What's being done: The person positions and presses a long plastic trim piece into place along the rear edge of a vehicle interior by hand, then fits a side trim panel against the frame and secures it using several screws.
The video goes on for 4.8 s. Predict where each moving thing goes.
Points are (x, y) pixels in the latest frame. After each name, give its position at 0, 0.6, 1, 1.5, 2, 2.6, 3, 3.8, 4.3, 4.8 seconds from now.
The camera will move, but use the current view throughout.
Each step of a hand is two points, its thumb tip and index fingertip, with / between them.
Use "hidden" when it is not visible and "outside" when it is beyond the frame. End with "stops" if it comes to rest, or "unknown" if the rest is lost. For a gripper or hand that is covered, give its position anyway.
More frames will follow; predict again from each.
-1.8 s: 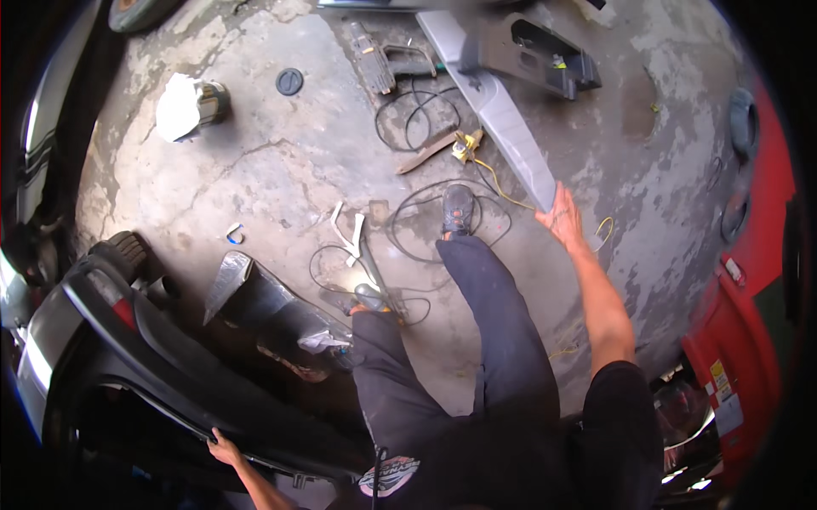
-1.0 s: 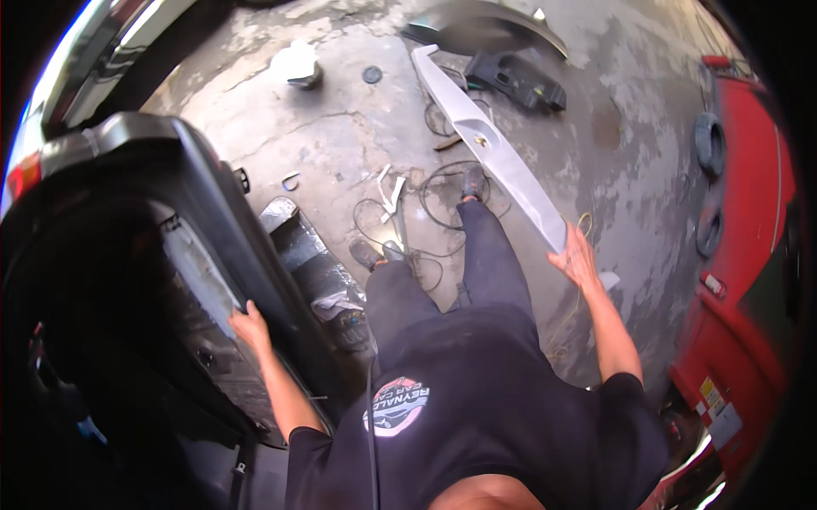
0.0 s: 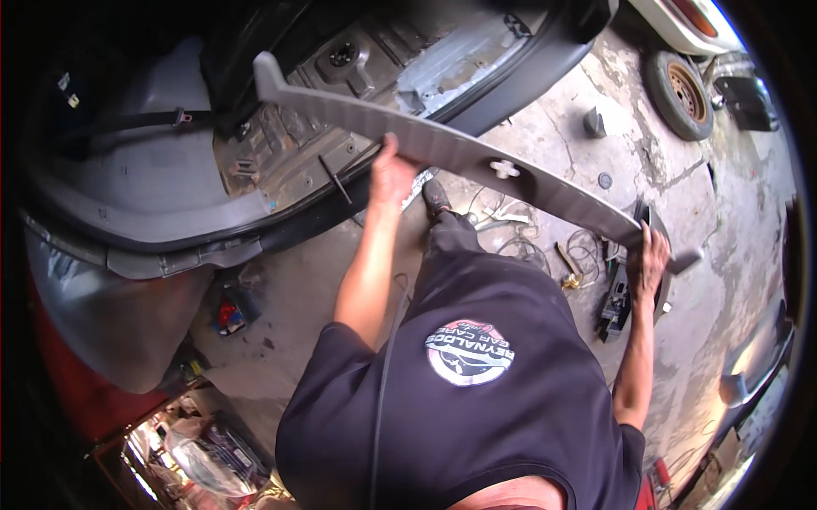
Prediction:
long gray plastic trim piece: (492, 166) (365, 122) (352, 103) (334, 109) (337, 110) (360, 139) (353, 127) (355, 134) (366, 147) (387, 156)
T-handle metal wrench: (371, 154) (371, 154) (371, 154) (374, 150) (375, 111) (376, 69) stops
left hand: (389, 134)/(404, 122) (288, 169)/(302, 163) (267, 144)/(281, 139) (251, 161)/(262, 157) (252, 161)/(266, 158) (275, 178)/(287, 174) (269, 172)/(280, 168) (273, 177)/(284, 174) (286, 189)/(295, 187) (304, 193)/(313, 193)
right hand: (640, 247)/(646, 221) (496, 69)/(487, 37) (366, 171)/(351, 167) (351, 178)/(341, 177) (362, 102)/(355, 95) (445, 115)/(443, 112) (444, 115)/(436, 101) (468, 97)/(464, 88) (453, 105)/(450, 101) (430, 69)/(423, 50)

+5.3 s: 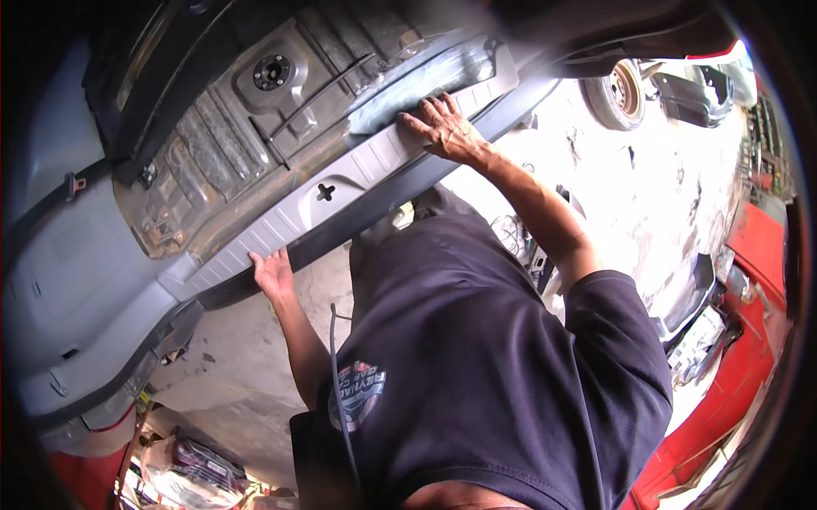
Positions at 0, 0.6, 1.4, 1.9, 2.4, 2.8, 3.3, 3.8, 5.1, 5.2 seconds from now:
long gray plastic trim piece: (329, 190) (334, 181) (355, 162) (355, 165) (342, 178) (333, 175) (325, 188) (339, 169) (336, 175) (332, 174)
left hand: (247, 252)/(255, 236) (255, 243)/(275, 239) (364, 181)/(371, 128) (353, 155)/(353, 127) (347, 150)/(347, 132) (313, 191)/(305, 152) (274, 203)/(269, 190) (277, 192)/(274, 179) (311, 217)/(301, 163) (313, 216)/(304, 163)
right hand: (425, 136)/(401, 116) (431, 121)/(410, 101) (461, 131)/(454, 105) (460, 105)/(475, 89) (454, 106)/(472, 101) (462, 102)/(483, 96) (456, 111)/(468, 108) (447, 110)/(461, 104) (456, 100)/(467, 88) (455, 108)/(459, 95)

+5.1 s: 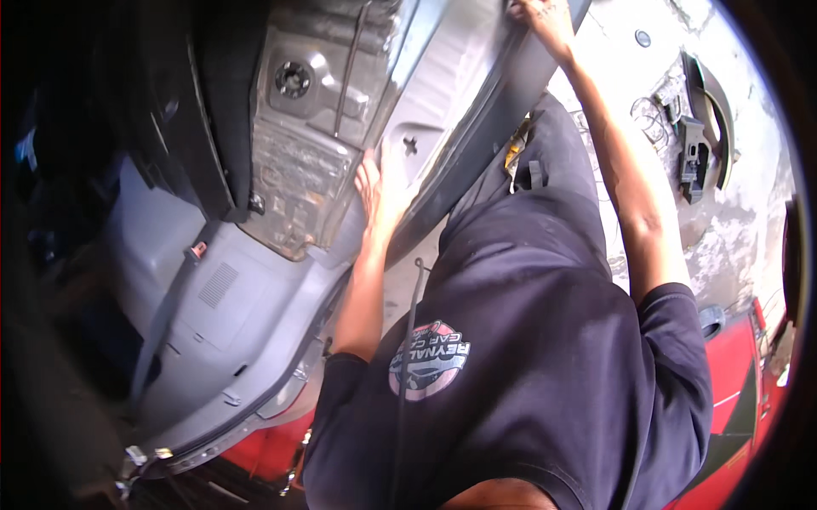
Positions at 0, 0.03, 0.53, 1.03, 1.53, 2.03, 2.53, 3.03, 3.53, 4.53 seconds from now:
long gray plastic trim piece: (412, 143) (409, 143) (415, 131) (414, 132) (415, 94) (421, 88) (425, 90) (417, 84) (422, 91) (440, 64)
left hand: (414, 188)/(374, 146) (415, 186)/(376, 144) (425, 169)/(400, 135) (423, 163)/(398, 117) (433, 72)/(400, 22) (444, 83)/(401, 31) (446, 83)/(407, 34) (432, 74)/(400, 33) (435, 72)/(407, 29) (455, 50)/(432, 5)
right hand: outside (496, 6)/outside (498, 69)/(512, 43) (459, 154)/(463, 118) (560, 202)/(569, 185) (561, 203)/(564, 193) (555, 206)/(557, 199) stops

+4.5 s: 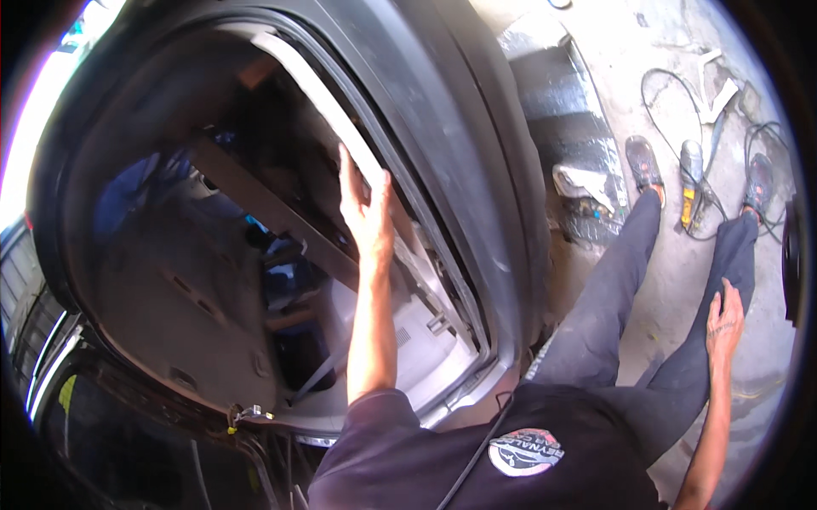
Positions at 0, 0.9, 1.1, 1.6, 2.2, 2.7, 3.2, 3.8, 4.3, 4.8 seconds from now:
long gray plastic trim piece: (386, 195) (374, 193) (373, 184) (379, 178) (432, 218) (449, 242) (449, 232) (473, 201) (481, 195) (481, 188)
left hand: (387, 173)/(343, 145) (361, 178)/(342, 160) (363, 172)/(345, 159) (379, 170)/(344, 148) (419, 138)/(373, 116) (420, 126)/(371, 111) (460, 205)/(408, 179) (475, 240)/(425, 212) (496, 292)/(451, 269) (493, 294)/(450, 272)
right hand: (723, 297)/(728, 282) (720, 294)/(726, 277) (719, 292)/(723, 277) (725, 288)/(729, 272) (695, 245)/(695, 213) (412, 91)/(362, 85) (411, 78)/(359, 83) (377, 54)/(364, 52) outside/(371, 18) outside/(400, 0)

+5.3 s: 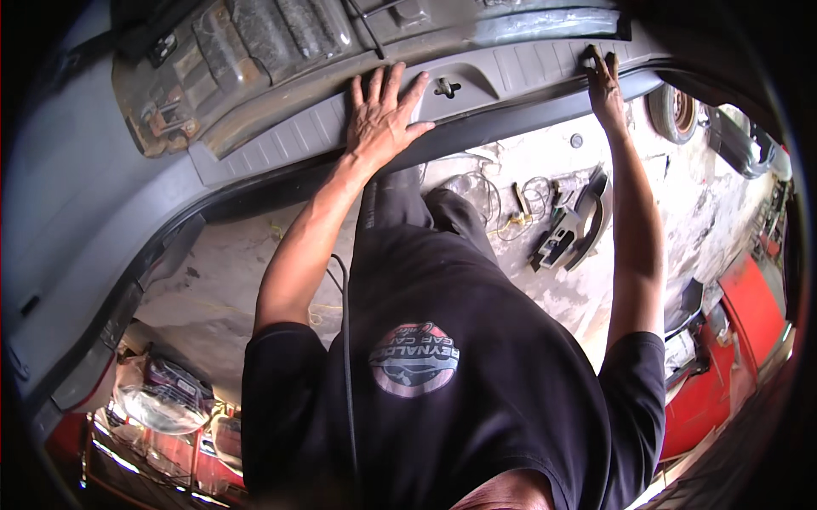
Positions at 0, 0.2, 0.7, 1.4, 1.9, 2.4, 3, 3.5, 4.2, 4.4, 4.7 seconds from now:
long gray plastic trim piece: (447, 88) (442, 91) (441, 90) (482, 76) (506, 71) (537, 46) (540, 57) (537, 53) (524, 83) (509, 96) (507, 91)
left hand: (429, 126)/(425, 75) (427, 128)/(419, 73) (434, 123)/(434, 67) (534, 81)/(554, 53) (546, 43)/(553, 24) (564, 39)/(570, 16) (569, 48)/(581, 25) (575, 49)/(584, 20) (551, 52)/(573, 27) (554, 63)/(571, 23) (542, 68)/(548, 43)
right hand: (589, 69)/(590, 47) (587, 71)/(588, 48) (587, 73)/(580, 54) (566, 66)/(581, 45) (523, 94)/(546, 74) (438, 164)/(446, 151) (412, 151)/(412, 142) (406, 143)/(406, 134) (540, 132)/(537, 132) (628, 84)/(619, 96) (564, 27)/(565, 37)

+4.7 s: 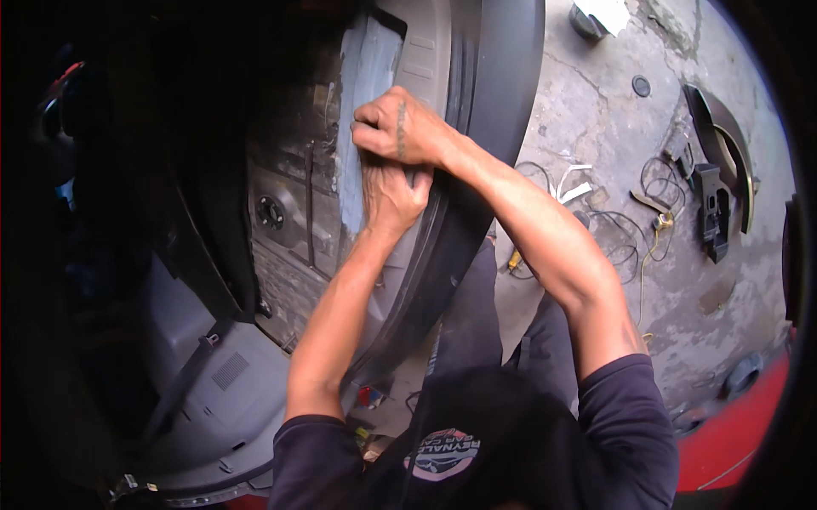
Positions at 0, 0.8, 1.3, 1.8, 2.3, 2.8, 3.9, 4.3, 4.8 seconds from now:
long gray plastic trim piece: (389, 261) (372, 249) (372, 243) (370, 240) (376, 262) (390, 272) (391, 267) (357, 271) (386, 281)
left hand: (427, 165)/(402, 138) (434, 163)/(398, 127) (438, 165)/(399, 120) (439, 168)/(400, 122) (448, 162)/(408, 119) (458, 155)/(424, 115) (452, 149)/(419, 113) (418, 25)/(411, 21) (441, 16)/(441, 7)
right hand: (363, 136)/(380, 134) (354, 83)/(372, 80) (366, 44)/(389, 36) (356, 31)/(377, 24) (427, 15)/outside outside outside outside outside

